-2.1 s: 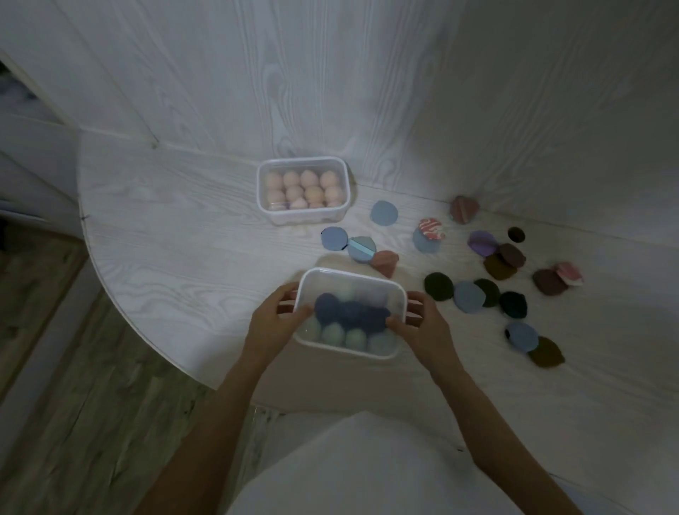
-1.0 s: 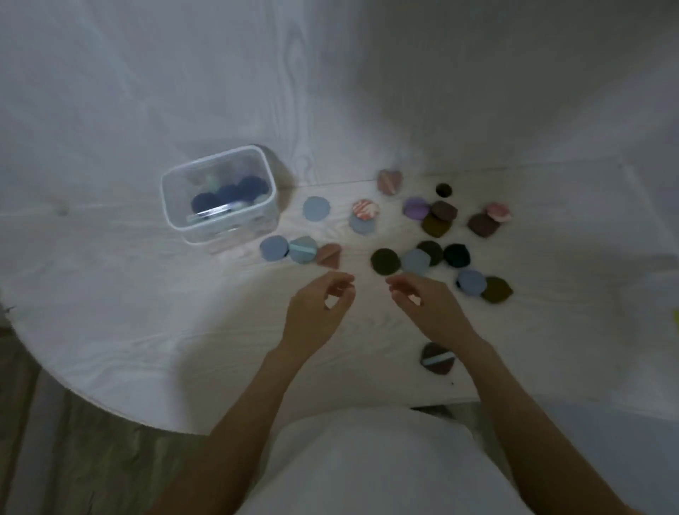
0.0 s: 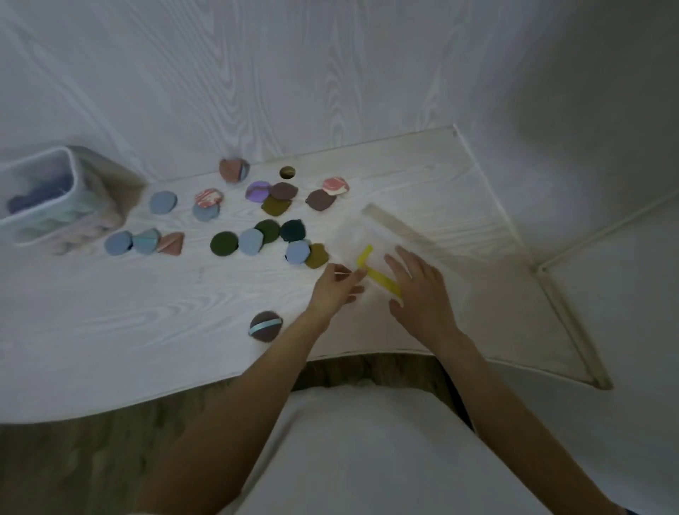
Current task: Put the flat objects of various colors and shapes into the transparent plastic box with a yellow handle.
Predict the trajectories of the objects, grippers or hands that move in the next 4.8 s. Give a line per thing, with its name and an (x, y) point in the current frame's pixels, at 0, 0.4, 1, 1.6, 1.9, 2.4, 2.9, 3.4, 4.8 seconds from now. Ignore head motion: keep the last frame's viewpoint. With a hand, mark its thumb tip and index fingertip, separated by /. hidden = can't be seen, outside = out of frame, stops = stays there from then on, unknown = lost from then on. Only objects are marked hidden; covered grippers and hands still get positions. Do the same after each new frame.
clear compartment box with yellow handle: (395, 265) (374, 267) (393, 281) (399, 258) (401, 261) (406, 265) (420, 248) (419, 230) hidden
brown puff with light blue strap: (265, 326) (265, 326) (265, 326) (265, 326) (265, 326) (265, 326) (265, 326) (265, 326) (236, 279)
left hand: (364, 266)/(353, 273) (348, 270)/(340, 273) (357, 264)/(356, 253) (397, 304)/(381, 242) (387, 318)/(387, 256) (392, 318)/(391, 255) (387, 210)/(396, 196) (379, 208)/(392, 193) (227, 280)/(222, 284)
right hand: (396, 308)/(388, 262) (384, 269)/(401, 244) (392, 280)/(404, 261) (411, 264)/(419, 268) (414, 270)/(426, 278) (425, 261)/(426, 274) (444, 276)/(481, 239) (423, 272)/(426, 269) (271, 202)/(268, 190)

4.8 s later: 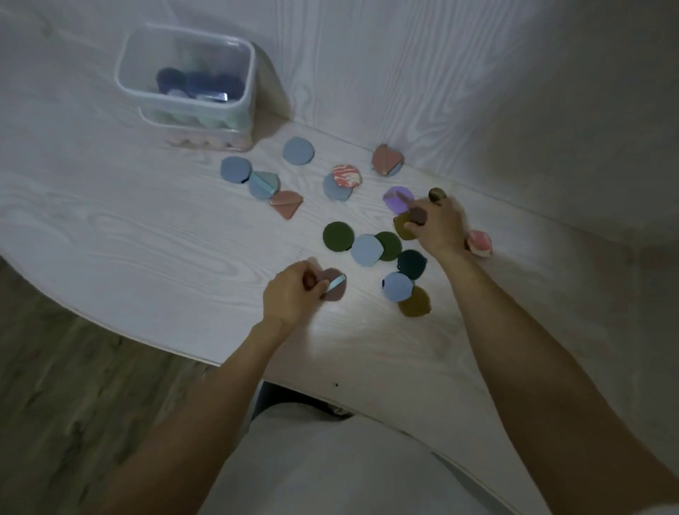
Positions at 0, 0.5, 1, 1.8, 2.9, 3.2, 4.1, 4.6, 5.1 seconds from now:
brown puff with light blue strap: (332, 284) (414, 290) (483, 342) hidden (462, 347) (462, 347) hidden hidden hidden
brown teardrop puff with brown strap: (418, 216) (487, 299) (549, 384) (497, 355) (486, 348) (490, 351) hidden hidden hidden
brown teardrop puff: (457, 249) (457, 249) (457, 249) (457, 249) (456, 272) (509, 337) (478, 346) (475, 340) (466, 344)
left hand: (325, 280)/(317, 281) (400, 285)/(395, 285) (483, 345)/(478, 334) (457, 349)/(467, 337) (456, 264)/(456, 254) (501, 326)/(510, 326) (480, 340)/(495, 338) (478, 349)/(465, 333) (474, 342)/(470, 327)
right hand: (408, 222)/(409, 205) (492, 301)/(499, 288) (536, 386)/(561, 377) (478, 349)/(484, 365) (463, 355)/(468, 362) (460, 355)/(467, 360) (480, 353)/(492, 363) (488, 355)/(492, 355) (492, 349)/(488, 354)

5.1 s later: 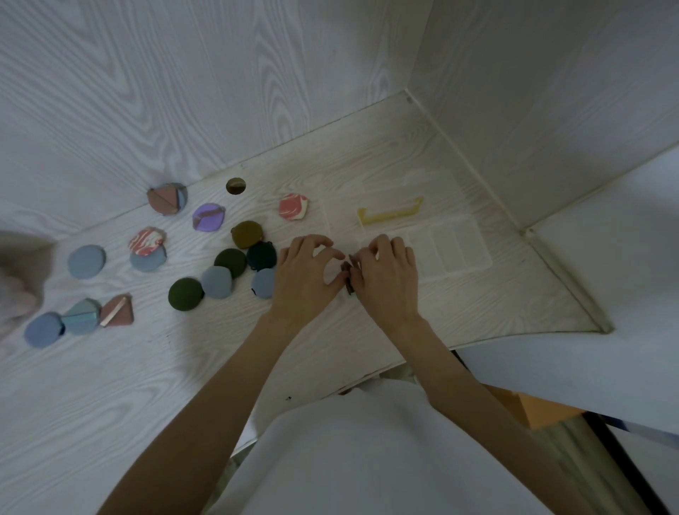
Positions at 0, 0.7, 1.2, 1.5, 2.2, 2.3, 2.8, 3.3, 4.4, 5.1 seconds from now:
round dark green puff: (186, 294) (186, 294) (186, 294) (186, 294) (186, 294) (186, 294) (186, 292) (215, 300) (368, 275) (370, 267)
dark teal puff: (261, 255) (261, 255) (261, 255) (261, 255) (261, 255) (261, 255) (252, 256) (264, 257) (386, 254) (374, 264)
left hand: (345, 270)/(338, 260) (336, 271)/(330, 249) (344, 275)/(338, 251) (345, 270)/(342, 259) (315, 266)/(314, 255) (272, 271)/(271, 260) (183, 294)/(170, 282) (205, 306)/(198, 297) (368, 275)/(368, 271) (236, 263)/(224, 246)
right hand: (360, 262)/(364, 266) (353, 288)/(359, 272) (359, 270)/(366, 256) (355, 273)/(360, 247) (356, 255)/(357, 248) (332, 246)/(327, 239) (257, 254)/(245, 238) (263, 256)/(264, 239) (385, 262)/(394, 255) (378, 277)/(385, 269)

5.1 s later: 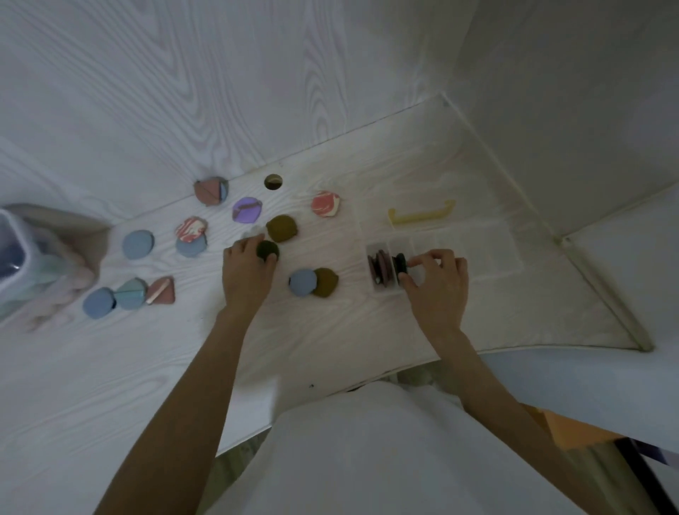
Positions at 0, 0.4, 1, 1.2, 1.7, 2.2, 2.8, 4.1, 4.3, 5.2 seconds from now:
dark green puff: (267, 251) (276, 250) (402, 241) (403, 240) (405, 251) (411, 266) (408, 259) (410, 265) stops
light blue teardrop puff: (253, 271) (253, 271) (253, 271) (253, 271) (253, 271) (253, 271) (253, 271) (253, 271) (253, 271) (393, 262)
blue puff with black strap: (302, 281) (302, 281) (302, 281) (302, 281) (302, 281) (302, 281) (302, 281) (302, 281) (298, 282) (448, 262)
left hand: (270, 254)/(260, 237) (269, 251)/(268, 245) (392, 235)/(396, 229) (391, 235)/(393, 229) (395, 240)/(402, 236) (409, 254)/(415, 256) (396, 265)/(398, 263) (270, 261)/(275, 249) (235, 279)/(224, 266) (378, 267)/(378, 257)
right hand: (405, 276)/(412, 269) (401, 277)/(410, 275) (404, 274)/(412, 265) (410, 280)/(418, 285) (404, 279)/(403, 277) (407, 287)/(405, 281) (422, 266)/(420, 249) (348, 256)/(341, 251) (298, 285)/(289, 271) (456, 262)/(459, 254)

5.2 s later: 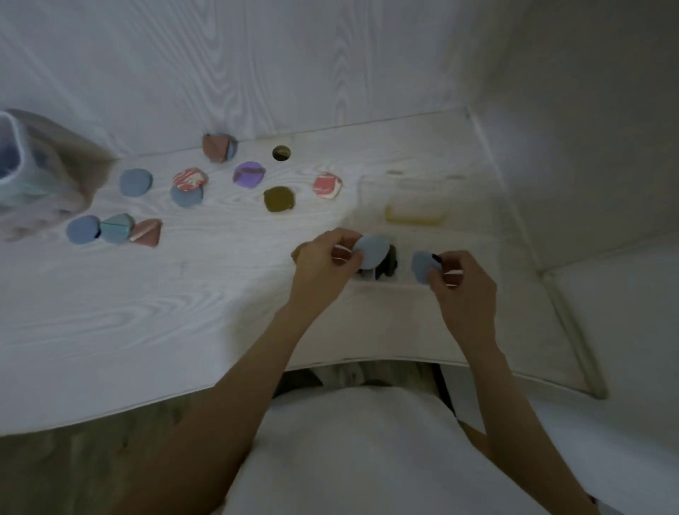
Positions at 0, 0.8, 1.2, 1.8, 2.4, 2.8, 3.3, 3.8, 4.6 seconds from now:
light blue teardrop puff: (371, 252) (405, 270) (396, 266) hidden hidden hidden hidden hidden hidden
blue puff with black strap: (426, 267) (438, 261) (422, 264) (397, 266) hidden hidden hidden hidden hidden
gray-blue puff with aqua strap: (117, 227) (117, 227) (117, 227) (117, 227) (117, 227) (117, 229) (120, 231) (266, 248) (403, 269)
round light blue puff: (187, 196) (187, 196) (187, 196) (187, 196) (187, 196) (224, 212) (279, 236) (347, 265) (457, 273)
red and white striped puff: (189, 179) (189, 179) (189, 179) (189, 179) (189, 179) (180, 179) (198, 182) (215, 186) (215, 186)
left hand: (356, 253)/(358, 244) (400, 280)/(394, 285) (391, 270)/(387, 270) (361, 271)/(366, 254) (218, 256)/(222, 237) (80, 243)/(93, 226) (99, 235)/(97, 229) (252, 246)/(253, 230) (400, 264)/(408, 267)
right hand: (431, 266)/(436, 259) (445, 263)/(450, 255) (426, 263)/(432, 254) (397, 274)/(407, 271) (310, 232)/(302, 222) (167, 195)/(165, 197) (174, 183)/(174, 187) (351, 260)/(357, 255) (468, 273)/(473, 269)

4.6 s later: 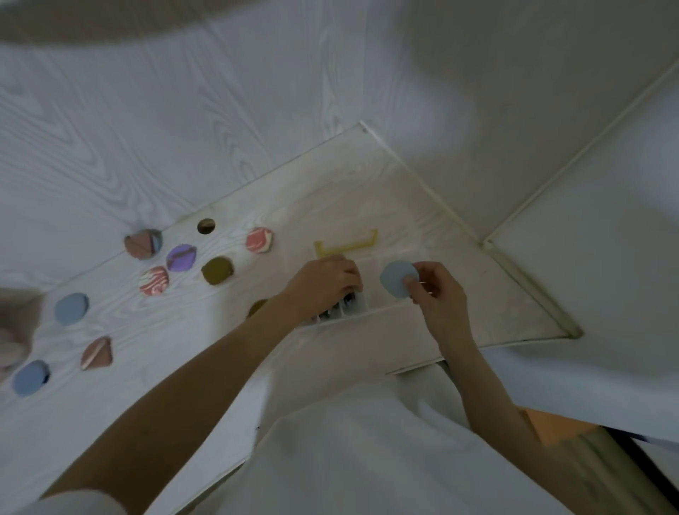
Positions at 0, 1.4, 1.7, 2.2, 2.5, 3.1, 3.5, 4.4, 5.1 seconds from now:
round light blue puff: (399, 278) (377, 283) (376, 281) (366, 295) (356, 291) hidden hidden hidden hidden
blue puff with black strap: (31, 377) (31, 377) (31, 377) (31, 377) (31, 377) (31, 377) (36, 371) (362, 281) (351, 297)
round light blue puff: (72, 308) (72, 308) (72, 308) (72, 308) (72, 308) (72, 308) (75, 307) (410, 305) (393, 280)
left hand: (348, 289)/(356, 289) (346, 307)/(346, 291) (355, 300)/(339, 291) (347, 295)/(344, 281) (268, 304)/(271, 290) (53, 396)/(15, 403) (36, 373)/(18, 383) (357, 274)/(362, 274) (342, 295)/(359, 281)
right hand: (408, 275)/(410, 270) (379, 285)/(388, 271) (379, 286)/(388, 270) (365, 284)/(370, 292) (359, 281)/(352, 273) (89, 305)/(77, 296) (74, 304)/(77, 298) (416, 307)/(421, 303) (399, 281)/(404, 275)

